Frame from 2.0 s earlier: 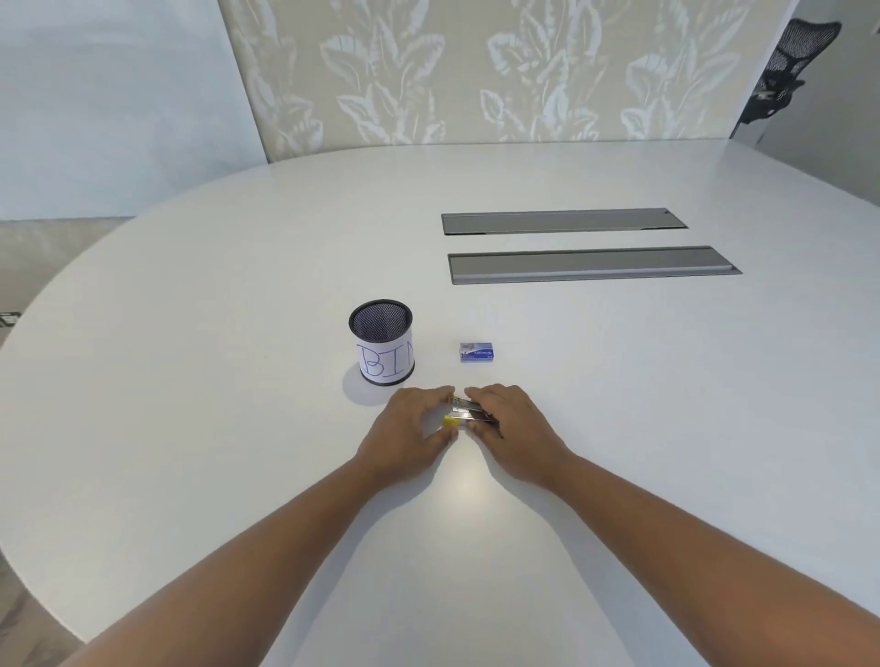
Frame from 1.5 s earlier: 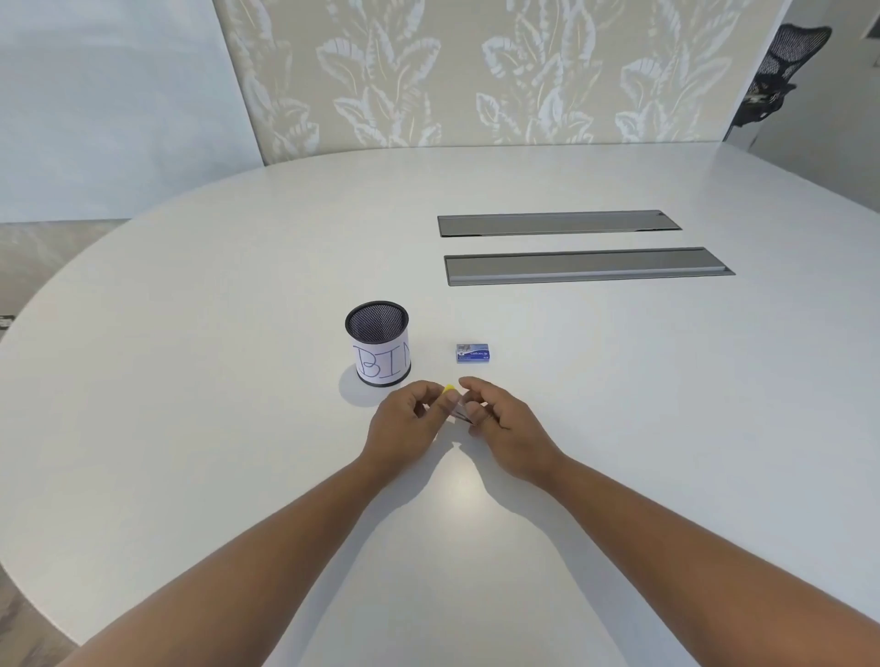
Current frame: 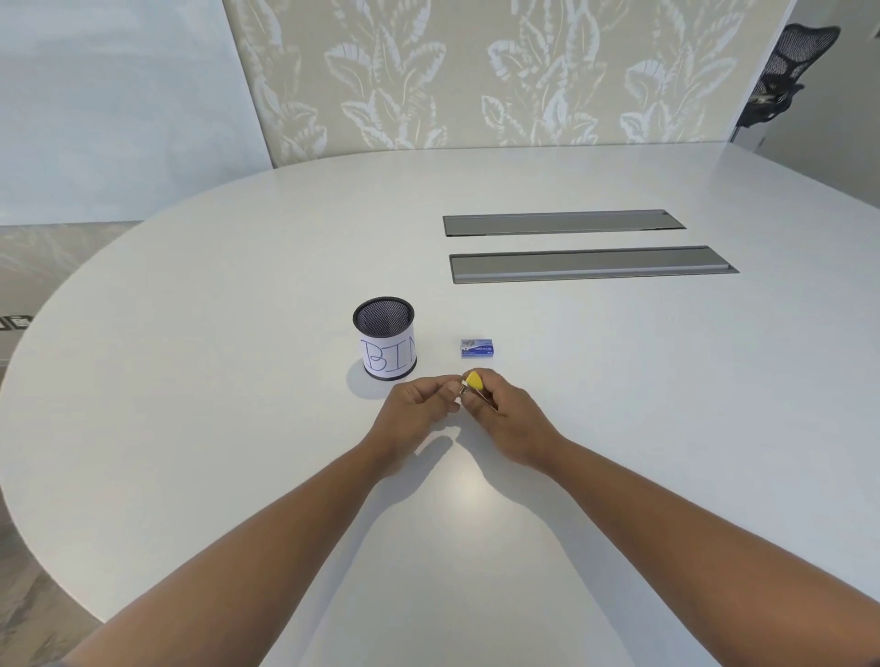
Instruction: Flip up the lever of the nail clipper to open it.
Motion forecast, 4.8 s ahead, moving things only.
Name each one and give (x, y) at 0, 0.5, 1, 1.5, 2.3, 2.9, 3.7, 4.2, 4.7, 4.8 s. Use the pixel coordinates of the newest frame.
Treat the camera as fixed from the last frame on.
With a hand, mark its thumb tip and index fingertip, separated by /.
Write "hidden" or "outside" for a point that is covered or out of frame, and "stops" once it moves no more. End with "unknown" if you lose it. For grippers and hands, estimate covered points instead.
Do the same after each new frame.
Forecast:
small metal stapler (clipper) with yellow tips: (474, 385) (464, 397) (463, 405) (466, 412) (467, 412) (475, 402) stops
left hand: (456, 385)/(469, 382) (457, 404)/(463, 382) (481, 453)/(458, 381) (475, 460)/(473, 400) (478, 460)/(463, 383) (459, 397)/(453, 427) stops
right hand: (463, 389)/(464, 393) (450, 404)/(454, 381) (448, 421)/(457, 395) (449, 423)/(459, 410) (449, 425)/(462, 414) (457, 407)/(473, 393) (457, 410)/(473, 412) stops

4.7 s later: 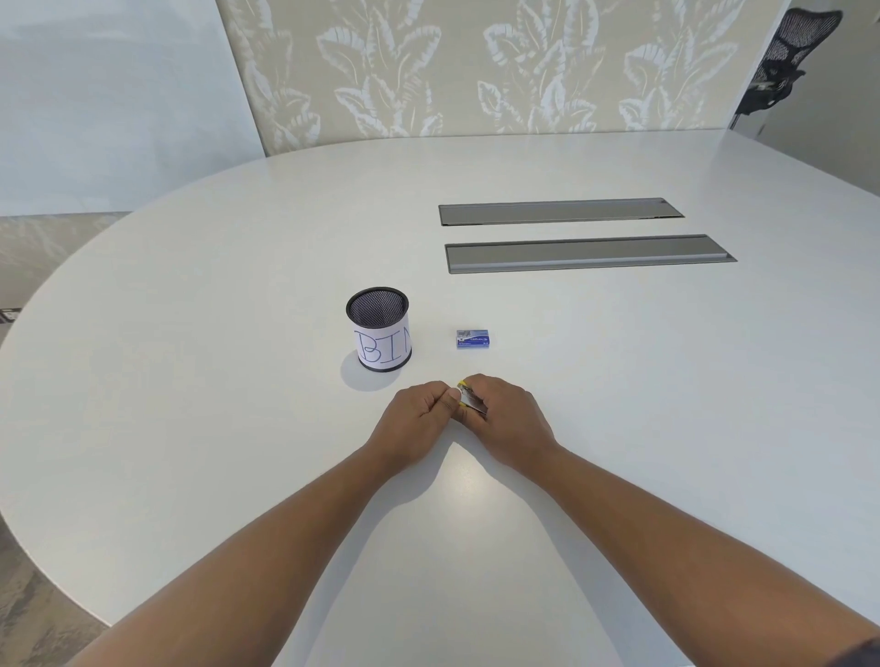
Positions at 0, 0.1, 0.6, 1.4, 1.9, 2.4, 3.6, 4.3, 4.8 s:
small metal stapler (clipper) with yellow tips: (470, 397) (471, 398) (472, 395) (470, 398) (471, 397) (470, 398) (474, 391) (470, 389) (475, 374)
left hand: (451, 389)/(453, 418) (452, 390)/(452, 418) (451, 390)/(455, 418) (451, 390)/(456, 418) (452, 390)/(457, 417) (451, 390)/(453, 418) (466, 378)/(466, 379) (475, 368)/(471, 353) (478, 372)/(479, 374)
right hand: (450, 399)/(470, 404) (451, 400)/(474, 407) (452, 399)/(470, 401) (451, 400)/(478, 405) (451, 400)/(475, 406) (451, 400)/(469, 401) (479, 384)/(472, 358) (474, 383)/(473, 366) (473, 385)/(477, 371)

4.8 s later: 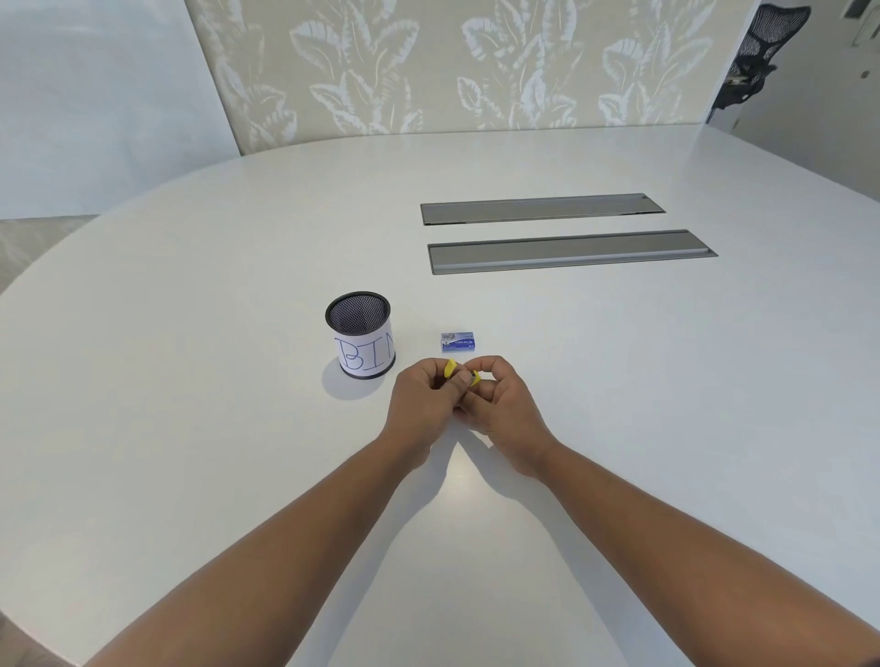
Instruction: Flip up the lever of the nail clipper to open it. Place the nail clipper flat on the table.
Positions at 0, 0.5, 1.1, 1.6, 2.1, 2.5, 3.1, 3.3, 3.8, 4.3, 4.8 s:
small metal stapler (clipper) with yellow tips: (461, 380) (462, 381) (463, 380) (462, 379) (467, 377) (467, 376) (440, 401) (448, 404) (450, 409) (453, 424) (453, 426)
left hand: (464, 377)/(465, 379) (456, 375)/(457, 387) (456, 372)/(460, 384) (456, 370)/(462, 382) (464, 374)/(469, 381) (455, 357)/(464, 367) (415, 350)/(431, 354) (417, 355)/(431, 357) (433, 364)/(433, 355) (439, 372)/(442, 382) (428, 380)/(436, 392)
right hand: (459, 391)/(463, 376) (459, 393)/(465, 381) (459, 392)/(463, 378) (461, 391)/(464, 377) (459, 385)/(468, 376) (464, 387)/(475, 377) (468, 415)/(471, 415) (469, 425)/(473, 423) (454, 436)/(451, 395) (447, 435)/(451, 389) (437, 425)/(448, 379)

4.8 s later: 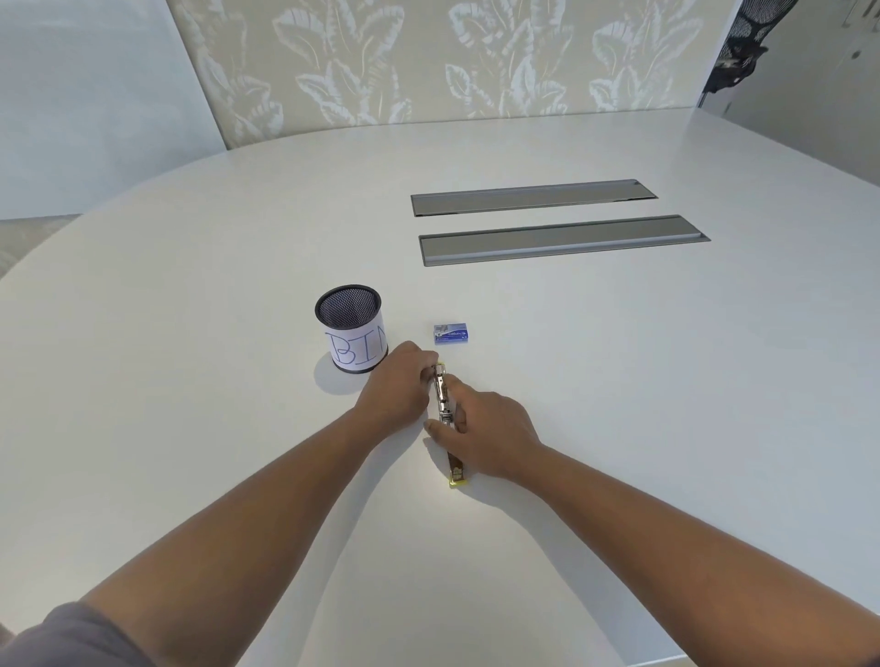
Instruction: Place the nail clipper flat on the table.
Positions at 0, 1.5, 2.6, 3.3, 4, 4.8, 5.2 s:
left hand: (421, 373)/(430, 384) (425, 376)/(439, 356) (426, 375)/(439, 354) (425, 375)/(438, 354) (425, 375)/(439, 354) (423, 377)/(447, 361) (423, 376)/(445, 361)
right hand: (431, 418)/(441, 371) (446, 408)/(447, 385) (470, 375)/(447, 356) (455, 380)/(455, 380) (460, 385)/(444, 389) unknown

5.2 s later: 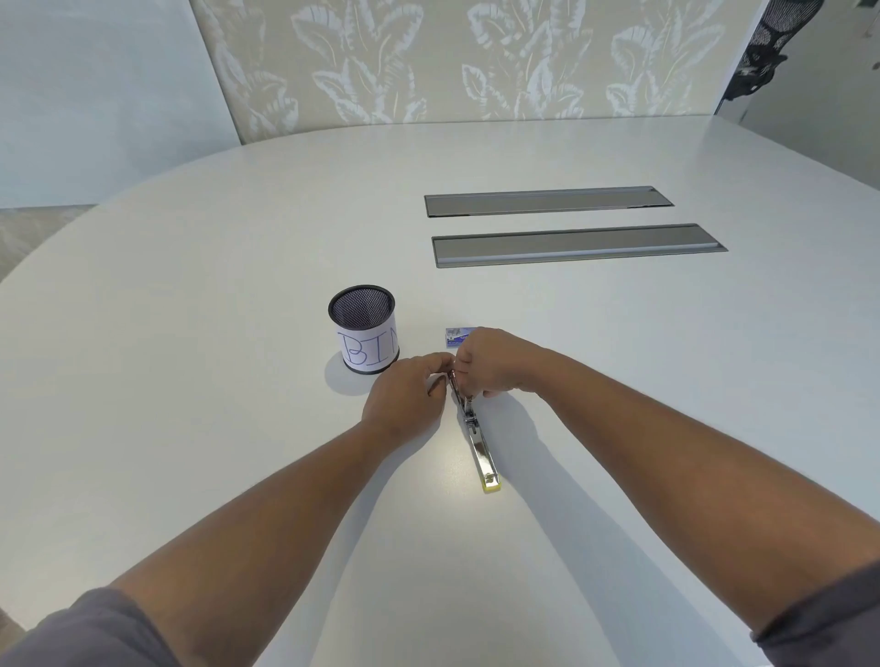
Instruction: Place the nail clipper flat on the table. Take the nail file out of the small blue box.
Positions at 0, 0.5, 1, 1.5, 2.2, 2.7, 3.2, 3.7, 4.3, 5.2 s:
left hand: (434, 379)/(457, 365) (441, 380)/(454, 355) (455, 382)/(466, 367) (427, 322)/(425, 336) (344, 311)/(368, 310) (443, 350)/(451, 357) (438, 364)/(444, 352) (444, 346)/(444, 315) (469, 345)/(466, 331) (463, 346)/(460, 331)
right hand: (476, 384)/(476, 378) (466, 387)/(468, 379) (459, 376)/(458, 369) (455, 378)/(459, 379) (451, 384)/(456, 375) (454, 384)/(458, 379) (467, 374)/(467, 371) (491, 352)/(486, 337) (481, 345)/(476, 331) (478, 348)/(473, 335)

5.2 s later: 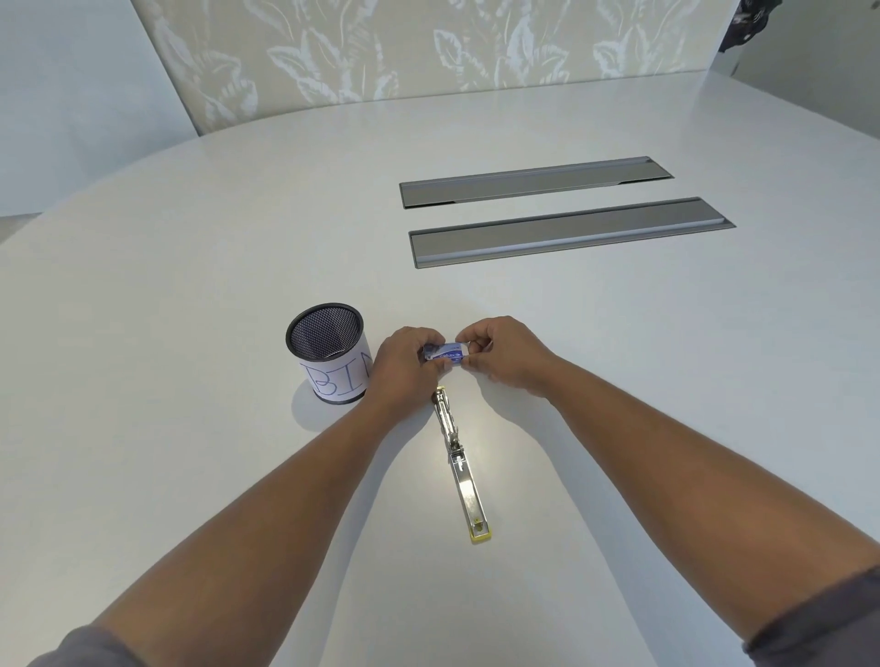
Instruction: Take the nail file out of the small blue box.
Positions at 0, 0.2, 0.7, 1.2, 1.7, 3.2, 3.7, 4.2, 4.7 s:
small silver strip of staples: hidden hidden hidden hidden hidden hidden (467, 352) (461, 377) (466, 384)
right hand: (465, 363)/(459, 348) (469, 361)/(461, 349) (472, 348)/(465, 341) (470, 342)/(462, 342) (470, 348)/(464, 346) (469, 355)/(469, 352) (472, 347)/(466, 348) (462, 384)/(459, 383) (478, 357)/(476, 336)

